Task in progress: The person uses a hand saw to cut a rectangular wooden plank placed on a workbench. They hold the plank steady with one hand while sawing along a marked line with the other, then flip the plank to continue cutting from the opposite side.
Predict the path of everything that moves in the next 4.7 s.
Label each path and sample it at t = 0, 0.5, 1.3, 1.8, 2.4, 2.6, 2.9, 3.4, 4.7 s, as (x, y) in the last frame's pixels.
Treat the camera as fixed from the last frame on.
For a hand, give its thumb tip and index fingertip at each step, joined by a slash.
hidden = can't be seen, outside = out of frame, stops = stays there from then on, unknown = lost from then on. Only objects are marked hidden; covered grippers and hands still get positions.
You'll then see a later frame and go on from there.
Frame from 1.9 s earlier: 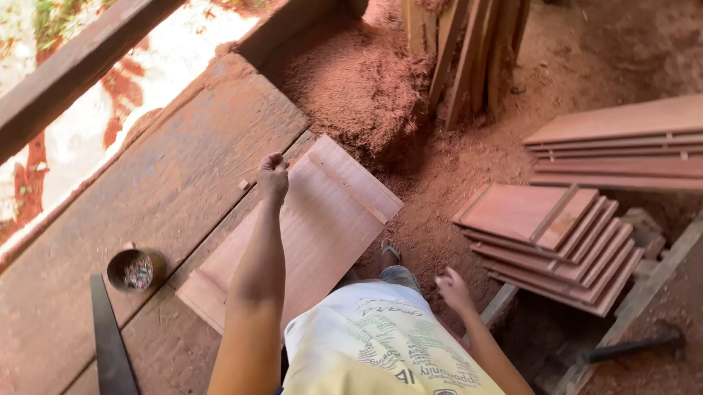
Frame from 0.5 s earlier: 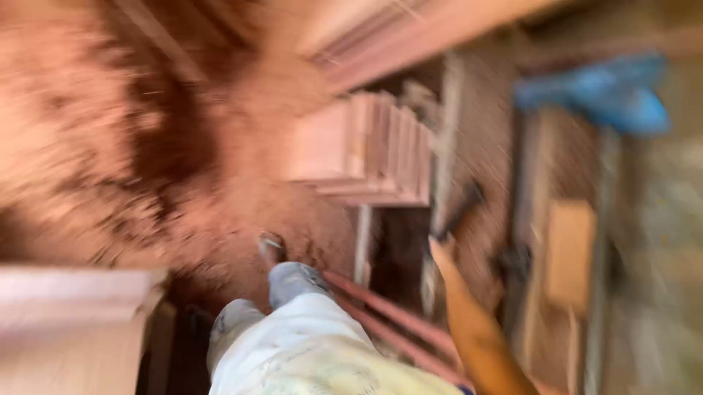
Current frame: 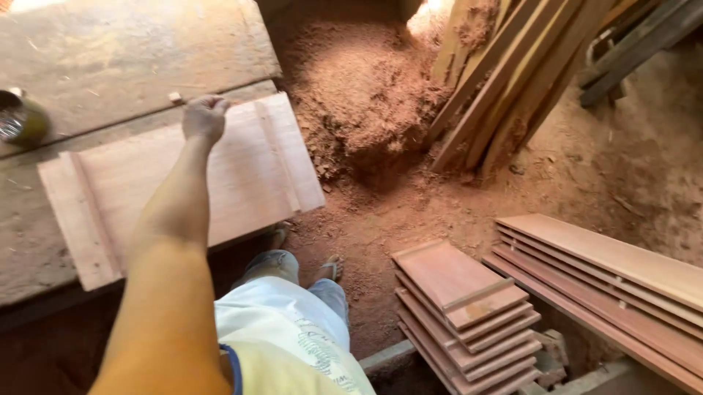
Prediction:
black-handled claw hammer: (464, 316) (450, 354) (247, 134) (251, 141) (270, 128) (269, 135) (275, 129) (253, 137) (334, 193)
left hand: (228, 101)/(224, 102) (240, 109)/(240, 109) (246, 112)/(248, 114) (245, 113)/(246, 115) (238, 111)/(245, 108) (225, 119)/(223, 112) (224, 124)/(221, 122) (222, 119)/(219, 121) (53, 314)/(8, 313)

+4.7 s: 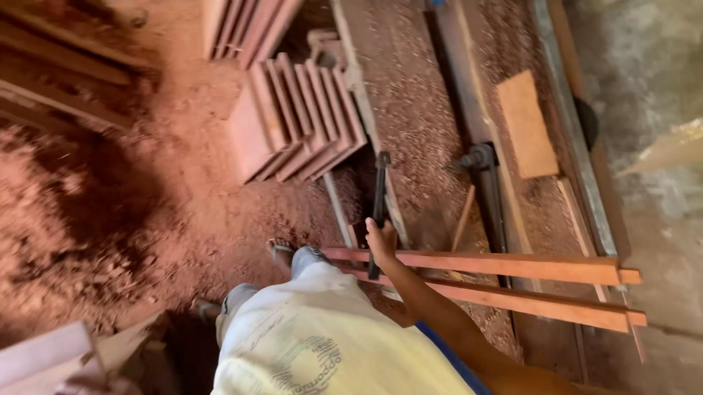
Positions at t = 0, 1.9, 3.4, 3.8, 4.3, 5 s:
wooden plank with two battens: (44, 368) (44, 368) (239, 211) (245, 217) (249, 213) (245, 210)
hand saw: outside outside (472, 244) (446, 202) (382, 147) (354, 135)
left hand: (129, 355)/(87, 360) (161, 229)/(136, 230) (335, 186)/(301, 167) (342, 194)/(314, 172) (319, 130)/(309, 129) (322, 125)/(316, 131)
right hand: (369, 218)/(373, 226) (484, 351)/(504, 347) (453, 295)/(451, 296) (437, 261)/(434, 266) (395, 231)/(395, 214) (377, 211)/(373, 200)

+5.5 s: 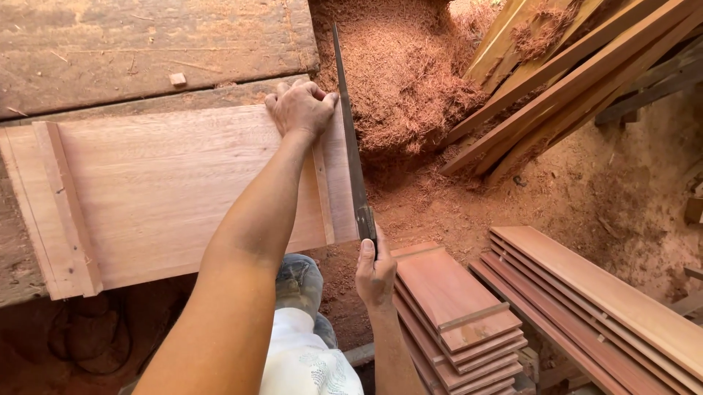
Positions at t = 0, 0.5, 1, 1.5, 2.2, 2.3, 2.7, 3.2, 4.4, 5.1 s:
wooden plank with two battens: (185, 193) (182, 195) (183, 195) (187, 201) (195, 203) (195, 205) (204, 212) (207, 201) stops
hand saw: (354, 156) (358, 186) (360, 199) (359, 174) (359, 146) (359, 148) (364, 156) (367, 174) (356, 128) (363, 153)
left hand: (338, 97)/(327, 105) (338, 96)/(326, 104) (337, 93)/(325, 102) (338, 99)/(328, 107) (340, 101)/(329, 110) (335, 101)/(327, 106) (305, 151)/(265, 122) (299, 144)/(255, 113) stops
right hand: (367, 240)/(371, 220) (375, 277)/(377, 254) (379, 288)/(382, 264) (377, 262)/(380, 242) (372, 226)/(377, 210) (372, 228)/(378, 212) (381, 233)/(380, 214) (387, 264)/(385, 241) (373, 213)/(368, 195) (381, 239)/(376, 218)

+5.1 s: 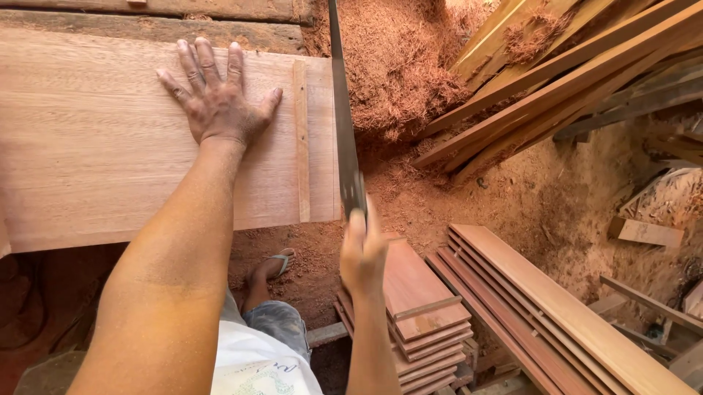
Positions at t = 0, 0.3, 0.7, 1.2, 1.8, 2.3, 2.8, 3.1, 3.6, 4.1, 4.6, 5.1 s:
wooden plank with two battens: (148, 140) (148, 137) (147, 135) (147, 141) (152, 138) (153, 138) (150, 136) (147, 134) (149, 130) (153, 132) (153, 129) (151, 122)
hand saw: (345, 126) (345, 132) (347, 171) (344, 122) (342, 98) (340, 85) (342, 121) (338, 67) (343, 132) (345, 85) (344, 93) (345, 173)
left hand: (281, 88)/(231, 37) (282, 88)/(232, 37) (282, 87)/(232, 36) (282, 86)/(234, 35) (281, 90)/(231, 38) (280, 87)/(233, 37) (269, 84)/(231, 36) (281, 85)/(231, 33) (282, 84)/(234, 33) (284, 82)/(234, 30) (283, 79)/(234, 27) (282, 77)/(233, 23)
right hand: (357, 215)/(354, 193) (355, 224)/(354, 201) (361, 263)/(358, 242) (355, 212)/(357, 189) (353, 189)/(355, 166) (350, 166)/(351, 144) (349, 209)/(351, 183) (342, 145)/(348, 125) (347, 233)/(350, 205) (350, 164)/(352, 141) (349, 186)/(353, 163) (350, 273)/(352, 245)

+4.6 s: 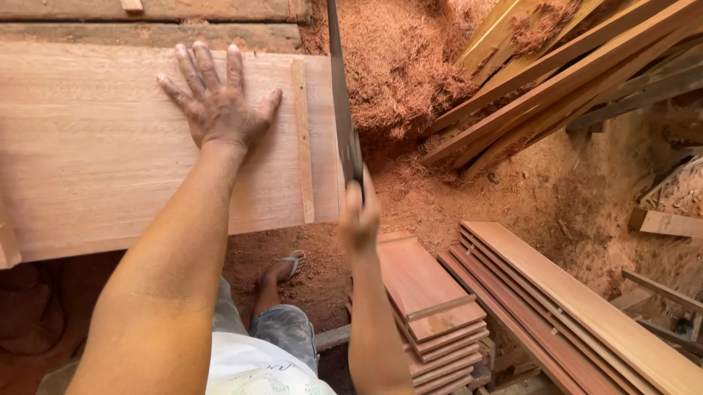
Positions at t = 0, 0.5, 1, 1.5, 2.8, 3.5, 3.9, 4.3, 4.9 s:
wooden plank with two battens: (156, 147) (153, 140) (146, 143) (138, 141) (132, 137) (134, 138) (136, 137) (137, 142) (131, 135)
hand saw: (342, 99) (347, 178) (337, 58) (341, 159) (337, 137) (340, 179) (339, 53) (339, 91) (338, 30)
right hand: (352, 191)/(355, 168) (358, 279)/(359, 250) (348, 145)/(351, 121) (351, 254)/(354, 228) (344, 231)/(345, 207) (348, 268)/(355, 237) (346, 148)/(352, 123) (346, 185)/(351, 158) (347, 122)/(349, 104)

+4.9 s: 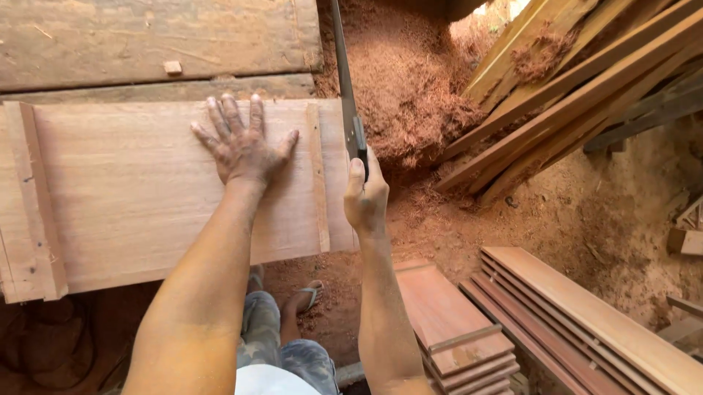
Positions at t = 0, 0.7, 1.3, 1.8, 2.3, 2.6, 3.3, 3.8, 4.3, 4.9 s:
hand saw: (347, 88) (345, 110) (354, 167) (351, 142) (351, 152) (359, 209) (348, 127) (352, 177) (357, 215) (359, 217)
right hand: (360, 164)/(361, 147) (359, 186)/(362, 163) (369, 264)/(363, 247) (359, 223)/(360, 200) (363, 240)/(362, 218) (370, 306)/(368, 279) (360, 194)/(359, 176) (364, 265)/(364, 244) (373, 307)/(378, 282) (370, 302)/(375, 278)

